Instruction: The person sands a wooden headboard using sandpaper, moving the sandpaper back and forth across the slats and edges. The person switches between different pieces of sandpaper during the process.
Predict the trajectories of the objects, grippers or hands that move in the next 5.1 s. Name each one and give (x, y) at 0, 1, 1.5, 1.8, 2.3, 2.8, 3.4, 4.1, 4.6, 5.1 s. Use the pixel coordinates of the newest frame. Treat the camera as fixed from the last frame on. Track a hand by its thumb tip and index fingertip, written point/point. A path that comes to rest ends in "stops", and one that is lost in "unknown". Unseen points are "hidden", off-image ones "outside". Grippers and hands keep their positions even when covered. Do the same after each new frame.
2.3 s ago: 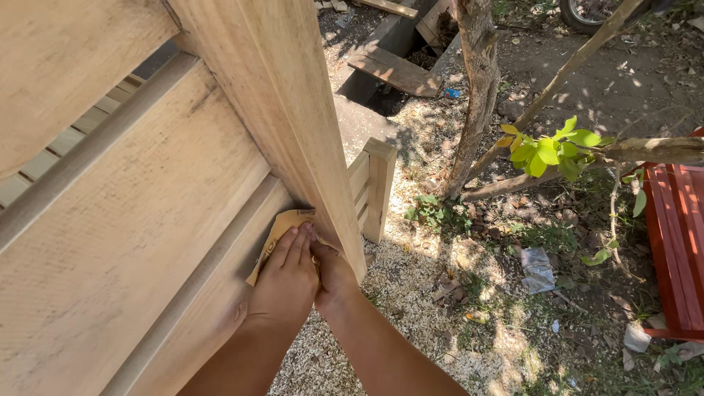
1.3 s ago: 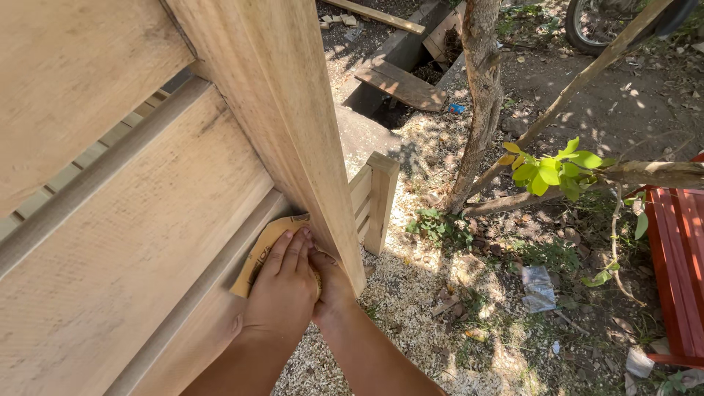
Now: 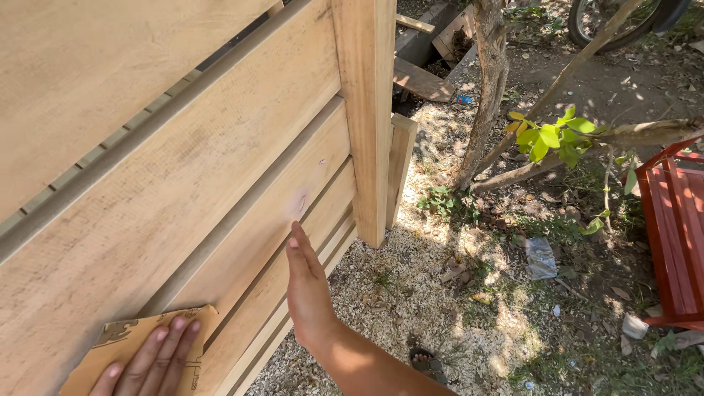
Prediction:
tan sandpaper sheet: (141, 359) (173, 331) (307, 171) (201, 335) (314, 194) (250, 277) (210, 321) (230, 278) (307, 174) (189, 319)
left hand: (182, 361)/(194, 316) (224, 326)/(235, 278) (333, 193)/(337, 153) (249, 340)/(257, 288) (336, 211)/(338, 176) (279, 277)/(286, 235) (251, 315)/(262, 270) (271, 281)/(276, 238) (334, 190)/(334, 151) (240, 308)/(251, 264)
right hand: (292, 243)/(294, 226) (295, 237)/(289, 228) (387, 193)/(376, 192) (336, 231)/(326, 230) (391, 215)/(378, 213) (355, 223)/(341, 223) (335, 232)/(322, 232) (339, 226)/(324, 224) (363, 203)/(349, 202) (326, 221)/(311, 218)

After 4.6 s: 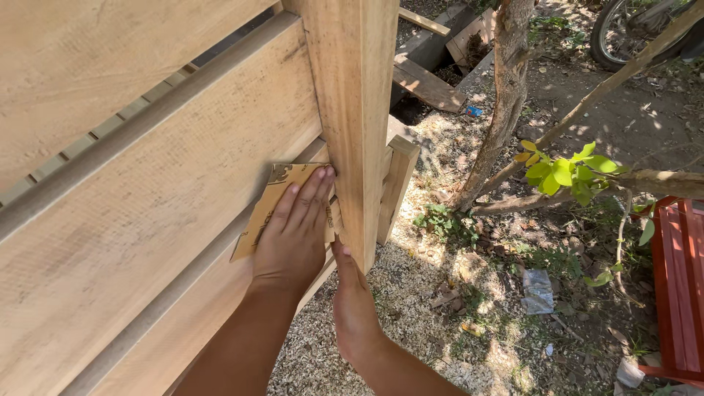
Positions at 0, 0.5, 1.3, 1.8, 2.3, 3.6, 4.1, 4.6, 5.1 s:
tan sandpaper sheet: (284, 209) (122, 385) outside (266, 262) outside outside (296, 223) outside (288, 215)
left hand: (313, 229)/(317, 185) (190, 365)/(207, 314) outside/(191, 359) (300, 288)/(310, 244) outside/(168, 379) outside/(165, 393) (333, 257)/(342, 211) outside (335, 245)/(340, 197)
right hand: (345, 247)/(332, 237) (299, 268)/(286, 256) outside/(190, 337) (245, 293)/(308, 236) (165, 388)/(205, 342) outside/(165, 361) (274, 259)/(329, 195) outside/(199, 343) (266, 258)/(325, 179)

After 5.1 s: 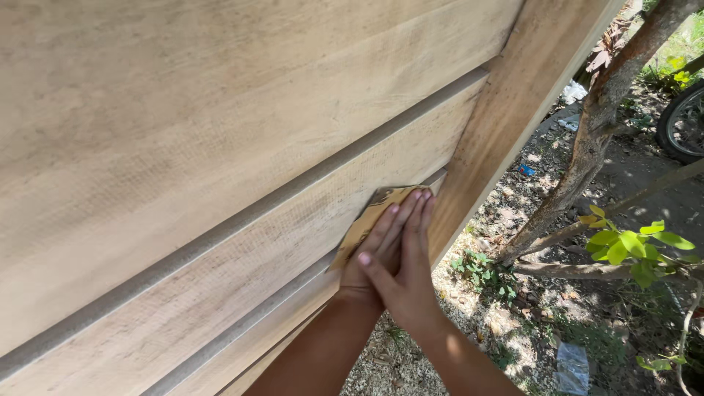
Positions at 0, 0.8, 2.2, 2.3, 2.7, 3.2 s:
tan sandpaper sheet: (376, 225) outside outside outside (244, 344) (217, 372)
left hand: (406, 264)/(420, 221) outside outside outside (252, 307)/(210, 327) (214, 355)/(178, 369)
right hand: (358, 258)/(421, 201) outside (277, 372)/(226, 345) (273, 369)/(219, 346) (295, 346)/(235, 327) (313, 321)/(265, 296)

